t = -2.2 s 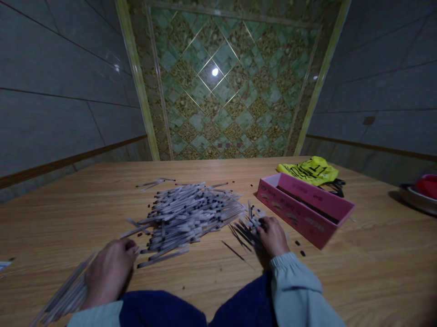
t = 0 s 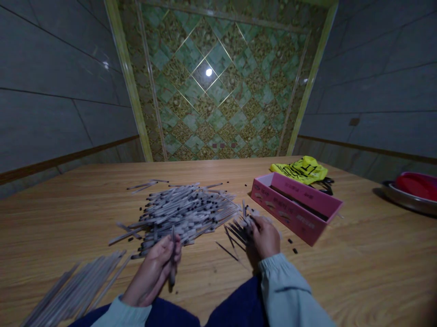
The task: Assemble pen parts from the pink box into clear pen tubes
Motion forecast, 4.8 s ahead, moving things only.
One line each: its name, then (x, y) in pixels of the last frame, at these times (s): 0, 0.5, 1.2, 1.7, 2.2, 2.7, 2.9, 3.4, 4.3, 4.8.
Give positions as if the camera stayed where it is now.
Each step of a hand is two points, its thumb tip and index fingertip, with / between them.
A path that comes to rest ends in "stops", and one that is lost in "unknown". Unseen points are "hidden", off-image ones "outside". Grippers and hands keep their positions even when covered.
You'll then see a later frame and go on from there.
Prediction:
clear pen tube: (173, 257) (181, 254) (183, 252) (183, 252) (183, 251) (184, 252) (182, 250) (179, 249) (127, 243) (115, 258)
left hand: (178, 242)/(179, 241) (180, 245)/(177, 239) (184, 243)/(179, 241) (183, 243)/(179, 242) (184, 243)/(178, 242) (183, 243)/(179, 242) (182, 243)/(177, 242) (179, 241)/(176, 240) (132, 232)/(130, 228) (119, 256)/(113, 267)
right hand: (252, 222)/(250, 218) (231, 234)/(229, 233) (196, 267)/(201, 277) (199, 264)/(201, 276) (198, 267)/(203, 269) (199, 262)/(203, 272) (201, 262)/(201, 272) (200, 266)/(204, 271) (213, 273)/(212, 279) (245, 243)/(245, 244)

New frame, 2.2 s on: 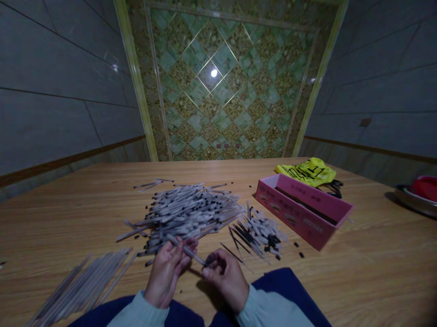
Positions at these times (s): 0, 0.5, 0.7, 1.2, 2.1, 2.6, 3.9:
clear pen tube: (187, 251) (188, 251) (186, 250) (183, 249) (133, 240) (121, 255) hidden
left hand: (188, 243)/(183, 241) (188, 242)/(183, 242) (187, 242)/(181, 242) (184, 241)/(180, 240) (138, 230)/(136, 226) (125, 253)/(119, 263) (187, 256)/(199, 251)
right hand: (202, 267)/(207, 269) (203, 262)/(206, 272) (205, 262)/(205, 272) (204, 267)/(208, 272) (217, 274)/(216, 280) (249, 245)/(249, 246) (210, 255)/(211, 273)

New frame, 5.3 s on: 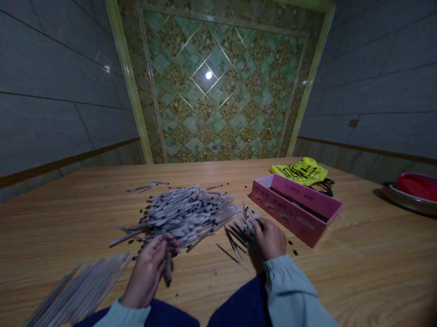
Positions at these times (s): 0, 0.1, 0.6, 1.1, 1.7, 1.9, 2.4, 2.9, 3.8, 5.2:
clear pen tube: (167, 257) (172, 257) (180, 253) (183, 254) (181, 253) (182, 254) (182, 252) (182, 254) (182, 254) (175, 248)
left hand: (171, 241)/(172, 238) (174, 242)/(172, 238) (179, 243)/(174, 240) (183, 246)/(179, 242) stops
right hand: (254, 222)/(255, 222) (258, 224)/(258, 222) (200, 261)/(196, 280) (199, 265)/(201, 281) (199, 266)/(202, 275) (196, 271)/(202, 272) (201, 263)/(200, 276) (199, 266)/(203, 274) (201, 264)/(199, 280) (236, 231)/(236, 231)

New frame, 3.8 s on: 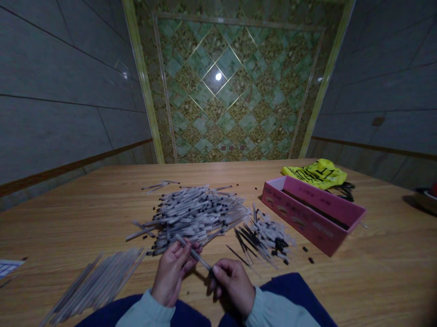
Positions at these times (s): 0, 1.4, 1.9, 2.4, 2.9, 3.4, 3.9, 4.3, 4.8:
clear pen tube: (193, 253) (187, 246) (186, 247) (194, 252) (162, 256) (133, 259) hidden hidden hidden
clear pen tube: hidden hidden hidden hidden hidden hidden (210, 238) (206, 240) (200, 249)
right hand: (212, 264)/(209, 280) (247, 234)/(247, 233) (210, 278)/(217, 281) (208, 288)/(211, 292) (259, 252)/(259, 253) (251, 250)/(254, 251) (229, 264)/(229, 265) (227, 265)/(226, 266) (227, 245)/(220, 257)

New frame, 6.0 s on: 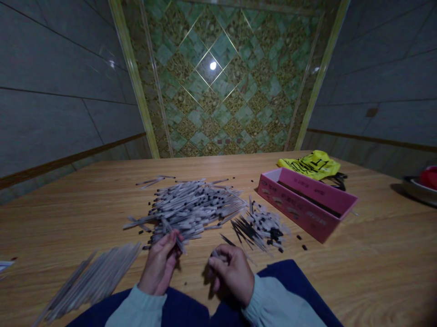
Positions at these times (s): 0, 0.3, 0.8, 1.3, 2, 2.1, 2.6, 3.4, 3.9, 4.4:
clear pen tube: (173, 234) (197, 265) (198, 274) (196, 247) (193, 245) stops
left hand: (180, 233)/(182, 234) (203, 257)/(207, 263) (203, 264)/(207, 281) (203, 251)/(207, 244) (202, 247)/(200, 245) (201, 246)/(199, 246) (202, 247)/(200, 250) stops
right hand: (208, 258)/(213, 267) (225, 243)/(227, 248) (223, 243)/(223, 249) (219, 249)/(220, 253) (218, 252)/(215, 270) (216, 253)/(215, 270) (209, 265)/(215, 265) (210, 262)/(213, 263) (214, 254)/(215, 268) (211, 259)/(213, 265)

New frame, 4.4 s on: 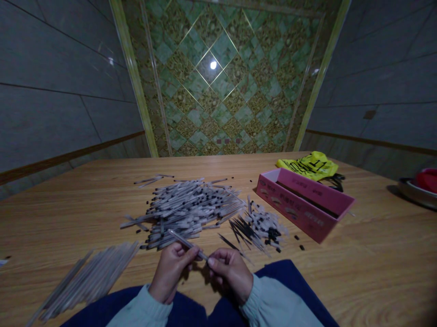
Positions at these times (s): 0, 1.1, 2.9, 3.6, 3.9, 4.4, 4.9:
clear pen with black tip: hidden hidden hidden (183, 241) (185, 242) (207, 235) (192, 249)
right hand: (208, 258)/(211, 265) (212, 254)/(213, 266) (265, 222)/(264, 216) (258, 220)/(257, 213) (243, 226)/(240, 222) (216, 245)/(216, 261) (210, 265)/(209, 286)

